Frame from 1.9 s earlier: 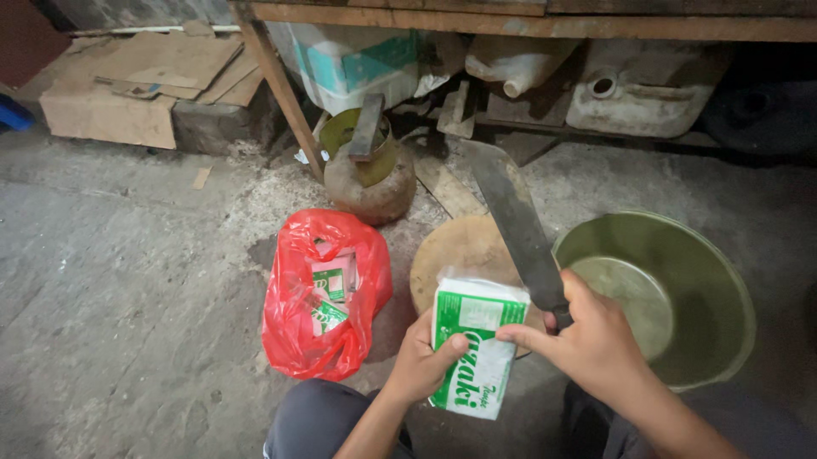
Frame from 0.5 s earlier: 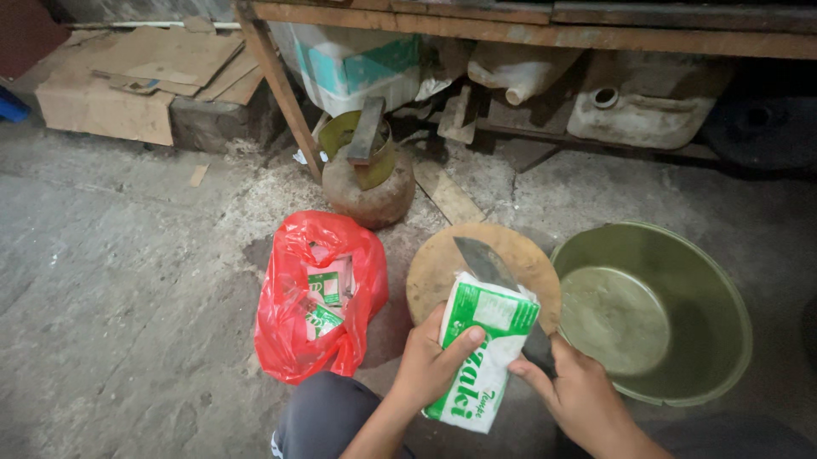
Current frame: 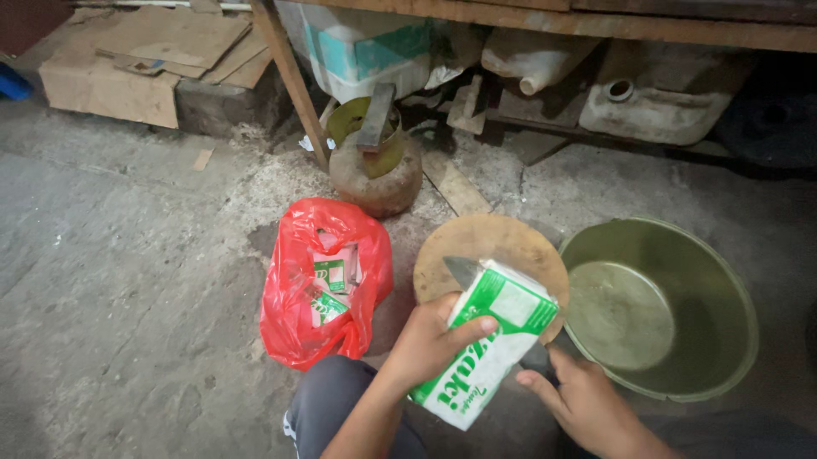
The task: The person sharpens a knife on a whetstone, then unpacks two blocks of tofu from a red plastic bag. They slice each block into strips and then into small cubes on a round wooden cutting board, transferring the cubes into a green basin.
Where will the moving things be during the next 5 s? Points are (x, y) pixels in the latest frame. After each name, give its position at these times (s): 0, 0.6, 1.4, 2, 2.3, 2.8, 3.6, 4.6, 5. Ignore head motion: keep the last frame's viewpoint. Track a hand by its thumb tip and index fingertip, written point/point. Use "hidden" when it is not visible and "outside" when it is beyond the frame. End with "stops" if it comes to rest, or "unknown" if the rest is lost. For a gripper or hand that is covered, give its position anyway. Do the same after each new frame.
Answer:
large knife with wooden handle: (470, 275) (549, 204) (551, 323) (492, 229) (475, 253) (452, 263) (524, 261) (508, 286) (508, 286)
white tofu block: (485, 344) (529, 280) (532, 277) (520, 260) (524, 267) (496, 282) (365, 258) (501, 293) (505, 293)
green and clear plastic wrapper: (485, 344) (529, 279) (531, 277) (519, 260) (523, 267) (495, 281) (366, 258) (503, 300) (503, 308)
left hand: (495, 325)/(492, 316) (417, 293)/(485, 278) (509, 305)/(504, 283) (502, 286)/(501, 267) (509, 290)/(508, 276) (469, 237)/(533, 255) (322, 271)/(357, 227) (490, 299)/(486, 267) (489, 311)/(494, 283)
right hand: (521, 373)/(539, 359) (555, 285)/(543, 309) (536, 314)/(531, 327) (510, 345)/(515, 356) (504, 354)/(515, 361) (508, 336)/(497, 353) (541, 307)/(540, 278) (544, 272)/(551, 264) (545, 298)/(553, 282)

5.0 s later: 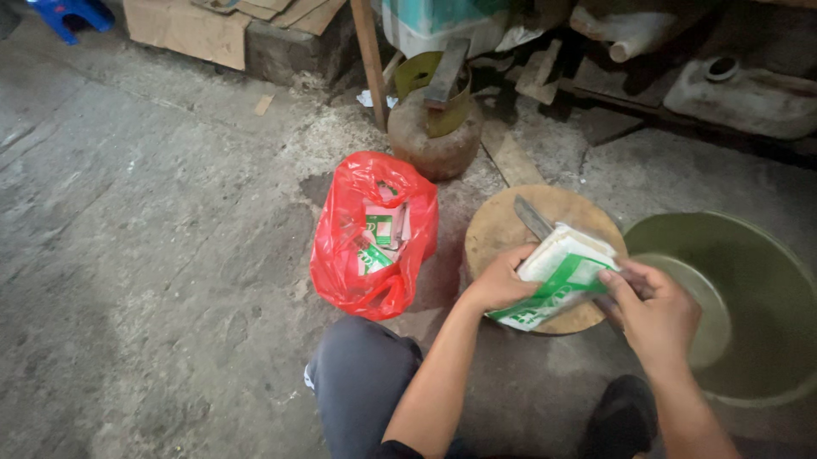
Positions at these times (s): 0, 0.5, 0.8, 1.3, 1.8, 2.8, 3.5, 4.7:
large knife with wooden handle: (539, 226) (539, 226) (539, 226) (539, 226) (539, 226) (588, 298) (560, 321) (586, 296)
white tofu block: (557, 270) (486, 243) (524, 281) (520, 287) (519, 278) (519, 278) (523, 292) (534, 278)
green and clear plastic wrapper: (551, 286) (564, 328) (657, 244) (769, 118) (494, 168) (466, 203) stops
left hand: (538, 286)/(546, 258) (469, 235)/(492, 224) (513, 269)/(535, 267) (537, 283)/(490, 232) (498, 190)/(483, 171) (465, 259)/(480, 258) (516, 313)/(490, 296) (529, 306)/(491, 262)
right hand: (604, 277)/(615, 263) (596, 358)/(593, 356) (767, 210)/(777, 220) outside (595, 249)/(602, 224) (580, 354)/(582, 344) (538, 373)/(552, 351) (576, 349)/(589, 330)

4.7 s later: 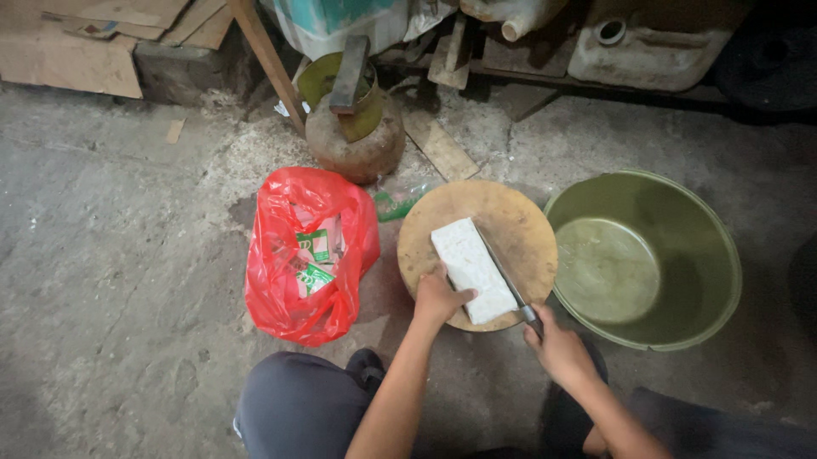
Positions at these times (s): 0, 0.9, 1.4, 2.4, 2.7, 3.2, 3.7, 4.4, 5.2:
large knife with wooden handle: (512, 288) (497, 275) (590, 393) (504, 308) (586, 411) (484, 288) (509, 335) (481, 288) (560, 389)
left hand: (476, 295)/(434, 257) (477, 301)/(466, 222) (484, 303)/(472, 229) (478, 301)/(464, 227) (480, 306)/(456, 233) (475, 315)/(450, 238) stops
right hand: (525, 330)/(536, 308) (508, 308)/(521, 302) (607, 437)/(596, 417) (517, 348)/(534, 334) (602, 433)/(614, 425) (497, 334)/(510, 326) (533, 391)/(547, 384) (493, 332)/(506, 320) (572, 422)/(578, 398)

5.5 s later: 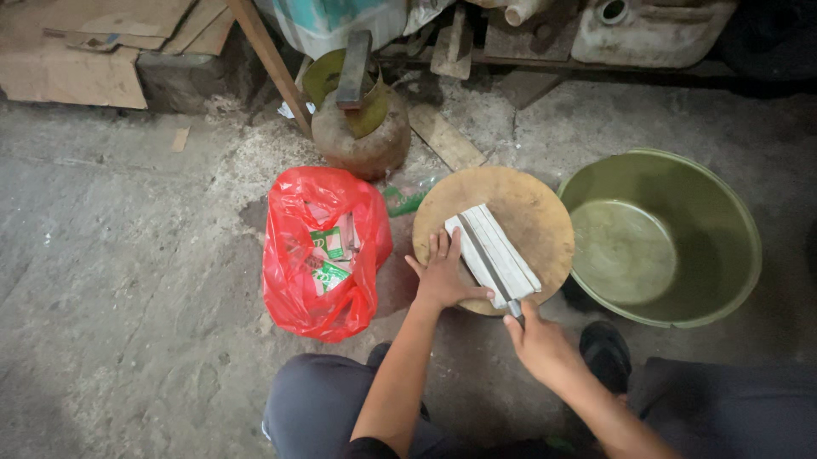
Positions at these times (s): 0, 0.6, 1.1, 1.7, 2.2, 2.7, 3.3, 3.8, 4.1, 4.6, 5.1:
large knife with wooden handle: (494, 274) (481, 275) (538, 348) (531, 338) (625, 336) (615, 334) (563, 305) (557, 264) (542, 259) (540, 265) (546, 280)
white tofu block: (493, 256) (489, 255) (492, 256) (496, 255) (487, 257) (492, 259) (489, 267) (486, 256) (478, 253) (477, 260) (474, 261)
left hand: (492, 302)/(451, 230) (489, 298)/(446, 230) (491, 297)/(449, 231) (488, 266)/(489, 246) (518, 337)/(523, 276) (477, 332)/(519, 258) (458, 281)/(487, 239) (502, 285)/(458, 241) (523, 273)/(481, 215) (519, 270)/(503, 226) (514, 268)/(511, 241)
right hand: (510, 319)/(524, 307) (500, 313)/(514, 307) (564, 402)/(579, 392) (562, 392)/(572, 379) (642, 397)/(639, 383) (634, 396)/(630, 381) (571, 354)/(578, 352) (568, 299)/(576, 294) (560, 289)/(569, 286) (557, 294)/(571, 291) (570, 321)/(581, 315)

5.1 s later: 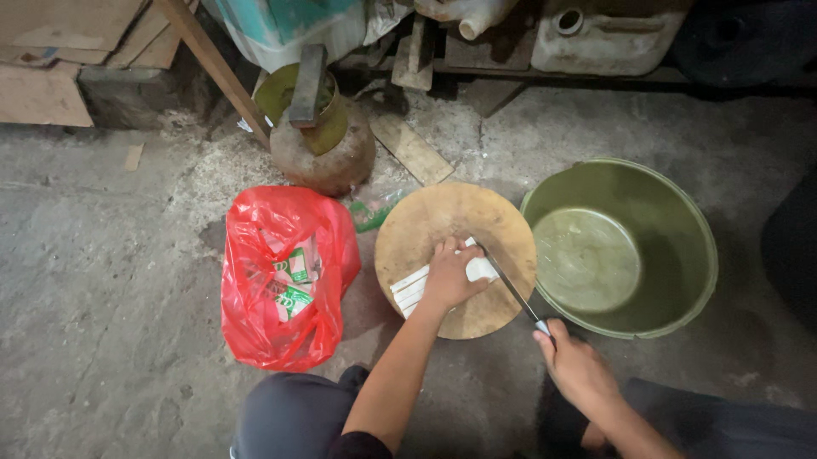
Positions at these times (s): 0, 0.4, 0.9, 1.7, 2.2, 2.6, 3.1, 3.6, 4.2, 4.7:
large knife with wooden handle: (517, 295) (507, 284) (504, 274) (510, 264) (515, 274) (504, 274) (488, 260) (491, 261) (485, 264) (493, 265)
white tofu block: (444, 277) (445, 277) (444, 275) (461, 277) (466, 277) (452, 282) stops
left hand: (484, 283)/(480, 256) (485, 282)/(483, 255) (482, 284)/(479, 259) (497, 295)/(489, 256) (500, 292)/(494, 256) (490, 293)/(484, 258) (488, 293)/(482, 259) (487, 293)/(481, 259) (488, 295)/(478, 262) (481, 294)/(475, 262)
right hand: (540, 337)/(552, 329) (528, 324)/(542, 324) (524, 303)/(535, 308) (524, 289)/(533, 280) (530, 305)/(539, 306) (523, 315)/(539, 312) (509, 312)/(504, 279) (510, 295)/(506, 270) (506, 321)/(504, 287) (510, 301)/(508, 272)

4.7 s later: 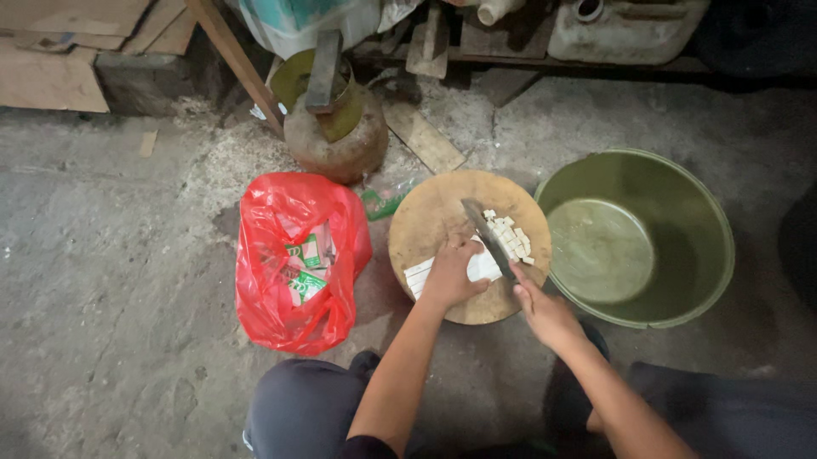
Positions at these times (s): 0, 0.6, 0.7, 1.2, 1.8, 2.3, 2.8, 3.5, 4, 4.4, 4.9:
large knife with wooden handle: (498, 252) (486, 251) (489, 253) (561, 234) (547, 255) (496, 262) (473, 256) (479, 268) (486, 262) (475, 266) (478, 266)
green plastic basin: (633, 238) (633, 238) (633, 238) (633, 238) (610, 225) stops
left hand: (486, 282)/(480, 249) (483, 280)/(479, 251) (482, 279)/(479, 254) (482, 278)/(476, 256) (482, 281)/(477, 259) (476, 283)/(474, 254) (475, 283)/(471, 252) (469, 286)/(466, 258) stops
right hand: (515, 288)/(513, 259) (505, 296)/(503, 265) (510, 288)/(507, 262) (570, 260)/(578, 236) (547, 267)/(555, 251) (519, 314)/(519, 280) (496, 313)/(494, 279) (500, 326)/(498, 290) (506, 303)/(505, 274) (493, 322)/(491, 289) (500, 318)/(499, 284)

